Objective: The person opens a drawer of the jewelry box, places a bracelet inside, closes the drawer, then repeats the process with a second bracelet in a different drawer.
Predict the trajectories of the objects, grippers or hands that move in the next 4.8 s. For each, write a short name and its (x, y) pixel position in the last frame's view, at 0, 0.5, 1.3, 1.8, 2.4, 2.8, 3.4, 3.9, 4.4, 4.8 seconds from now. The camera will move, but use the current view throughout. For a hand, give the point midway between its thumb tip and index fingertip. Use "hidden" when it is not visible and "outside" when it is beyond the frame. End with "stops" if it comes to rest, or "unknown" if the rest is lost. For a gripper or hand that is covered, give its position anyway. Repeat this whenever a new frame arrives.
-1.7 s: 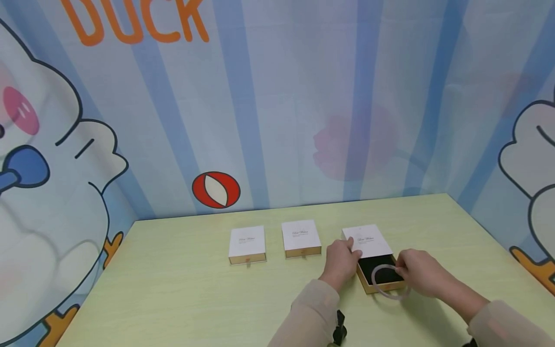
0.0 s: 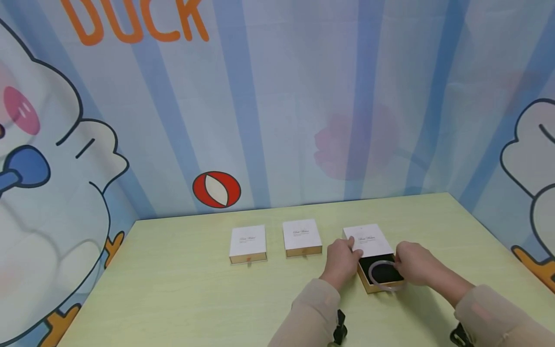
pale translucent bangle bracelet: (387, 276) (386, 274) (381, 270) (379, 269) (380, 269) (379, 269) (379, 269) (379, 269) (378, 268) (377, 265)
right hand: (387, 259) (387, 257) (385, 254) (383, 252) (384, 256) (379, 250) (376, 263) stops

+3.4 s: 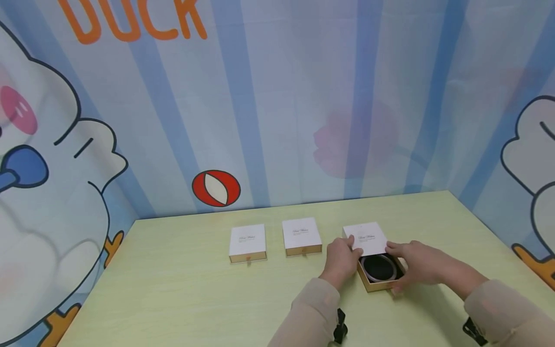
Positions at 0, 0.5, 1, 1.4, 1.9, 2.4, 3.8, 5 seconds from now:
gold jewelry box drawer with black lining: (382, 272) (381, 272) (380, 270) (379, 268) (378, 267) (376, 265) (375, 263) hidden

